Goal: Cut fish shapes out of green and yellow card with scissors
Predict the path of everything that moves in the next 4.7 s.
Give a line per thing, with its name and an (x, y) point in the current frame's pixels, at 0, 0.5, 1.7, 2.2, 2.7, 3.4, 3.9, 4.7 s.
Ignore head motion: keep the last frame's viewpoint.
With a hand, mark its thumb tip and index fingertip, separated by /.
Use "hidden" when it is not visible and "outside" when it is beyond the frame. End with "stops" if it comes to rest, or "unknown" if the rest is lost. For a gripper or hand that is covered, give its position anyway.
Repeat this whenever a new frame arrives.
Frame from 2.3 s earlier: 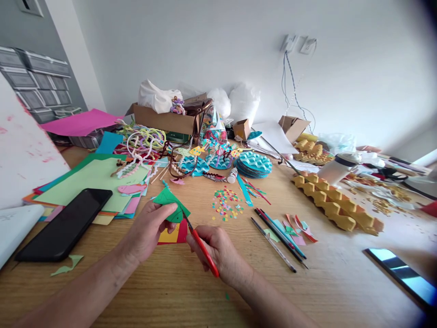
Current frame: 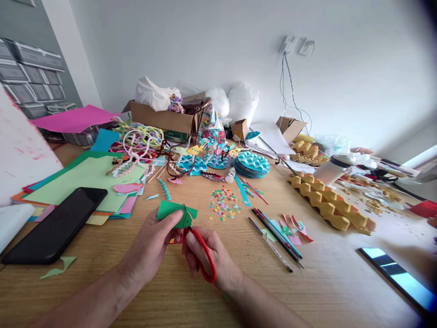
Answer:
green card fish piece: (178, 213) (177, 214) (174, 212) (171, 210) stops
left hand: (185, 212)/(185, 219) (185, 211)/(185, 216) (183, 210)/(179, 219) (183, 209)/(183, 217) (180, 209)/(182, 215) (182, 209)/(181, 217) (180, 209)/(177, 221) (179, 208)/(175, 220)

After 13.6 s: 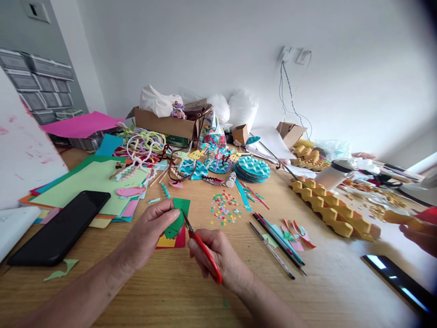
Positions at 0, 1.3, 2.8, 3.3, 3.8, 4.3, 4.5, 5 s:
green card fish piece: (177, 217) (173, 219) (183, 222) (183, 220) (186, 224) stops
left hand: (181, 210)/(179, 223) (179, 213)/(177, 225) (186, 213)/(185, 217) (185, 213)/(183, 212) (191, 216)/(185, 218) stops

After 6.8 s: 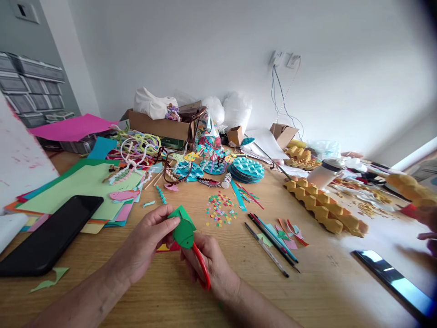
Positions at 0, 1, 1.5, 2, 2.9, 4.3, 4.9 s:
red-handled scissors: (199, 255) (199, 257) (200, 259) (215, 227) (224, 281) (219, 269) (223, 220)
green card fish piece: (182, 228) (184, 230) (185, 232) (179, 221) (175, 217) (172, 227) (176, 223)
curved green card offcut: hidden hidden hidden (178, 255) (176, 254) (289, 234) (289, 234)
left hand: (184, 218)/(181, 226) (185, 221)/(184, 226) (186, 222)/(187, 226) (179, 214)/(174, 212) (181, 215)/(178, 209) (178, 223)/(177, 222) (183, 222)/(178, 215)
right hand: (178, 242)/(183, 260) (177, 243)/(179, 264) (177, 242)/(180, 264) (202, 219)/(209, 238) (187, 242)/(183, 240) (236, 277)/(223, 268) (207, 221)/(217, 219)

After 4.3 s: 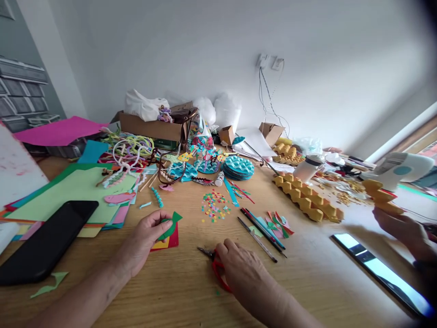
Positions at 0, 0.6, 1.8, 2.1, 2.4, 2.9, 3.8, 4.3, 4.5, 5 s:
red-handled scissors: (215, 261) (216, 215) (201, 212) (203, 213) (207, 213) (194, 226) (195, 225) (191, 235) (191, 236) (197, 221)
green card fish piece: (169, 225) (173, 221) (179, 211) (182, 211) (185, 209) (176, 214) (177, 232) (168, 226) (168, 226) (175, 238)
left hand: (175, 221)/(174, 221) (179, 220)/(174, 214) (184, 205)/(182, 211) (178, 201)/(175, 204) (161, 197)/(169, 207) (178, 210)/(176, 216) (185, 217)/(184, 222) (178, 210)/(176, 219) (177, 210)/(175, 219) (188, 220)/(182, 227)
right hand: (230, 266)/(218, 260) (202, 217)/(211, 214) (186, 212)/(197, 210) (190, 213)/(200, 211) (194, 211)/(204, 212) (182, 224)/(193, 222) (181, 224)/(191, 222) (178, 231)/(185, 242) (177, 231)/(185, 241) (181, 230)/(189, 221)

